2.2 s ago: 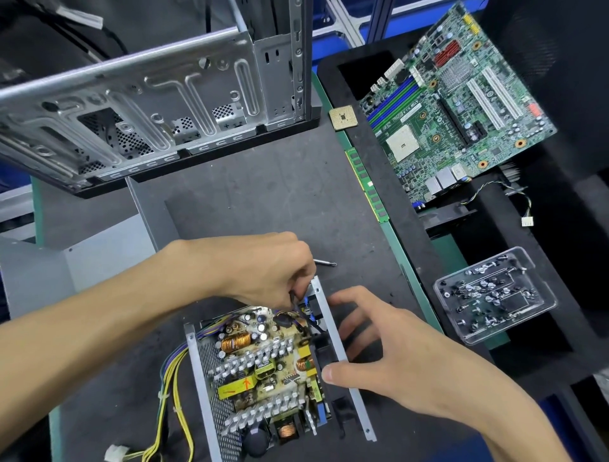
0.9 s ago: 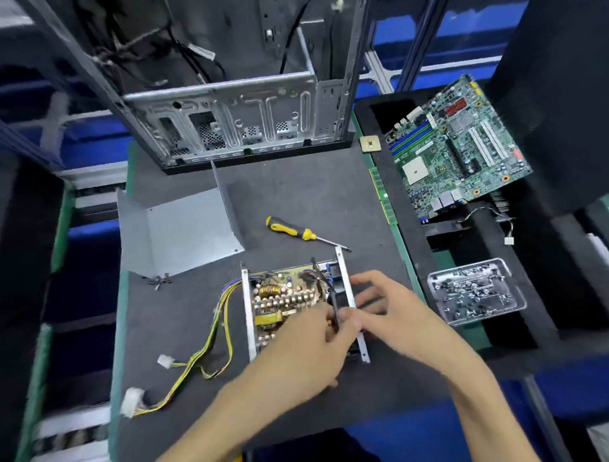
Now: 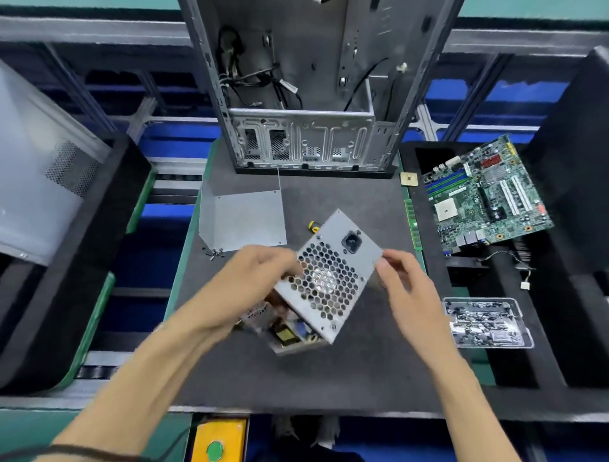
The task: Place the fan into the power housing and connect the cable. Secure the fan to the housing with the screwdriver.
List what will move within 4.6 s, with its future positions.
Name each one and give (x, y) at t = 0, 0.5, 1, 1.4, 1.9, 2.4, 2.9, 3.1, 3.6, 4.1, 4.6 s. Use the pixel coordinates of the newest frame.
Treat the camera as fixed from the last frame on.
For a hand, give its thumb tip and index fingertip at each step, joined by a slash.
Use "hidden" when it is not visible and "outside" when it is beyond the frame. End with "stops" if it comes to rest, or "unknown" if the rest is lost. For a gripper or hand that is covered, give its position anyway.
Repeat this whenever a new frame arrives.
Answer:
grey power supply housing with fan: (312, 286) (321, 321) (313, 345) stops
yellow and grey screwdriver: (314, 227) (314, 227) (314, 227) (314, 227) (306, 227) (330, 235) (335, 222) (340, 209) (348, 191) (365, 192) (373, 205)
left hand: (302, 268)/(303, 280) (289, 299)/(315, 298) (272, 310)/(281, 305) (236, 306)/(247, 296) (205, 249)/(204, 246) (204, 244)/(202, 244) (178, 228)/(179, 227) (193, 208)/(194, 204) (278, 221)/(284, 214) (268, 234)/(281, 227) (256, 250)/(268, 243)
right hand: (378, 261)/(373, 253) (325, 266)/(320, 271) (283, 277)/(286, 293) (292, 263)/(287, 274) (311, 216)/(299, 238) (330, 237)/(333, 229) (329, 225)/(332, 226) (332, 199)/(330, 207) (349, 184)/(340, 183) (370, 193)/(358, 187) (371, 214)/(361, 208)

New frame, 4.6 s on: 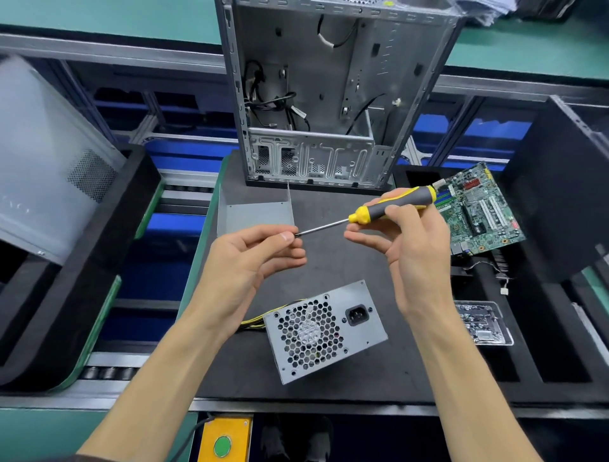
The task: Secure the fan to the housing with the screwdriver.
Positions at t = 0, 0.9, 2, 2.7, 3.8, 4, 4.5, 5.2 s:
yellow and grey screwdriver: (381, 209) (346, 214) (307, 206) (363, 207) (413, 256) (418, 261) (426, 271) (420, 271)
small fan screw: hidden hidden hidden (296, 229) (328, 283) (336, 292) (347, 303) (343, 302)
left hand: (289, 239)/(297, 235) (258, 280)/(266, 281) (205, 235)/(204, 230) (288, 234)/(293, 229) (313, 266)/(312, 260) (319, 306)/(313, 302) (319, 314)/(325, 302) (320, 309)/(319, 295)
right hand: (384, 211)/(378, 205) (350, 212)/(344, 208) (310, 202)/(302, 198) (368, 205)/(363, 199) (418, 258)/(414, 253) (428, 265)/(422, 255) (436, 279)/(429, 265) (426, 275)/(422, 262)

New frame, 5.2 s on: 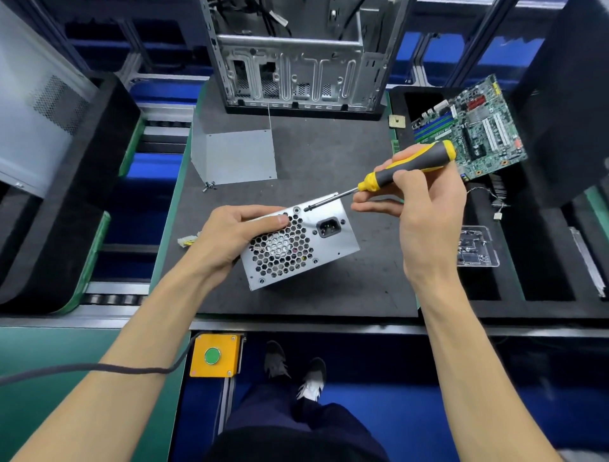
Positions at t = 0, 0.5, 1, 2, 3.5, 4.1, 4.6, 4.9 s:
yellow and grey screwdriver: (392, 173) (384, 171) (364, 167) (301, 141) (301, 150) (307, 149) (289, 162) (255, 219)
small fan screw: (308, 209) (302, 207) (294, 207) hidden (284, 202) (285, 204) (282, 206) hidden
right hand: (395, 173)/(393, 161) (386, 173)/(385, 163) (361, 170)/(364, 160) (302, 121)/(281, 96) (309, 115)/(273, 115) (309, 116)/(279, 104) (272, 141)/(290, 136) (298, 145)/(282, 153)

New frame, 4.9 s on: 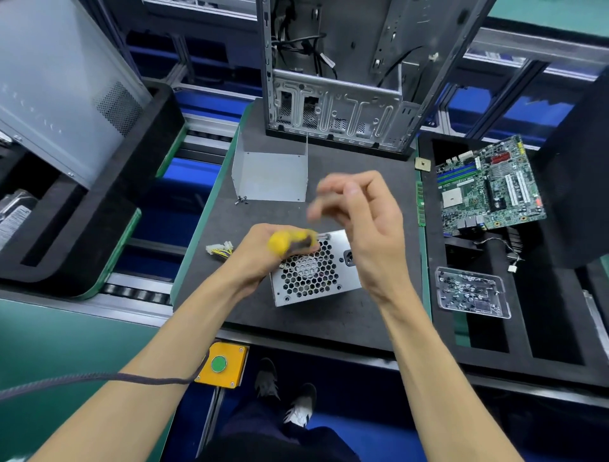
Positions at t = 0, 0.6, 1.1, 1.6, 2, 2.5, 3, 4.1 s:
grey power supply housing with fan: (320, 267) (342, 253) (312, 260) stops
left hand: (315, 245)/(320, 243) (302, 231)/(304, 243) (312, 236)/(311, 234) (307, 240)/(295, 231) (301, 242)/(298, 248) (301, 234)/(300, 244) (290, 237)/(295, 233) (270, 235)/(261, 217)
right hand: (346, 184)/(330, 188) (274, 235)/(269, 230) (317, 209)/(292, 215) (331, 234)/(320, 219) (335, 232)/(331, 225) (333, 223)/(330, 221) (340, 229)/(338, 226) (243, 178)/(249, 204)

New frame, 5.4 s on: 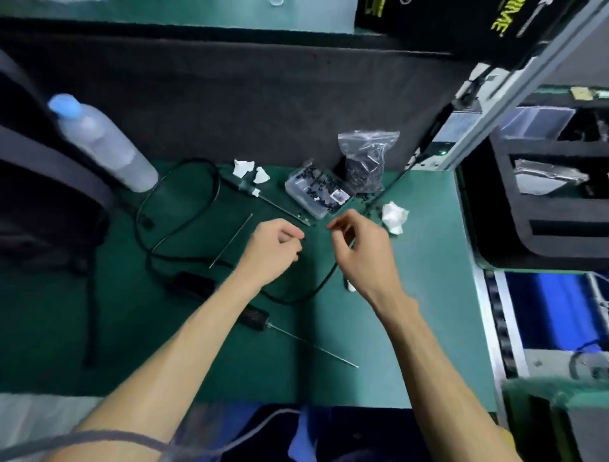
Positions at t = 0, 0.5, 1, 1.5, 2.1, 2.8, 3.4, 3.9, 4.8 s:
long metal screwdriver bit: (231, 241) (233, 232) (298, 202) outside hidden outside hidden hidden hidden
left hand: (292, 243)/(303, 239) (232, 249)/(228, 240) (291, 224)/(290, 224) (568, 339)/(565, 350) outside outside outside outside outside
right hand: (338, 233)/(330, 232) (291, 245)/(286, 244) (314, 223)/(312, 226) outside/(579, 337) outside outside outside outside outside

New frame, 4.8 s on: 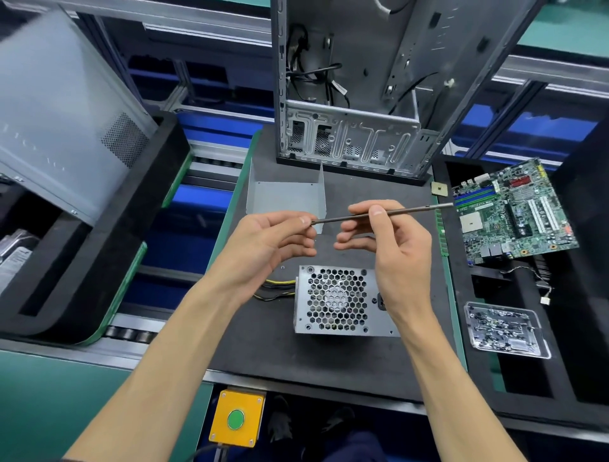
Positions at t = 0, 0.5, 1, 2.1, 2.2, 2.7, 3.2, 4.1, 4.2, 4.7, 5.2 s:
long metal screwdriver bit: (383, 213) (390, 228) (367, 244) (324, 241) (312, 243) (320, 243) (324, 249) (322, 239) (333, 231) (344, 233) (353, 225)
small fan screw: (313, 222) (319, 261) (310, 273) hidden hidden hidden hidden hidden hidden hidden (309, 268)
left hand: (306, 223)/(316, 224) (307, 256)/(308, 250) (313, 292)/(318, 275) (314, 291)/(316, 283) (313, 290)/(319, 277) (314, 290)/(309, 288) (312, 287)/(316, 273) (309, 275)/(314, 269) (307, 273)/(312, 270) (243, 238)/(252, 225) (240, 230)/(250, 227)
right hand: (376, 207)/(351, 211) (382, 219)/(358, 240) (357, 239)/(340, 255) (302, 246)/(318, 257) (304, 257)/(309, 257) (302, 253)/(329, 258) (308, 261)/(301, 260) (302, 252)/(322, 260) (310, 242)/(325, 249) (323, 225)/(308, 231) (329, 218)/(314, 225)

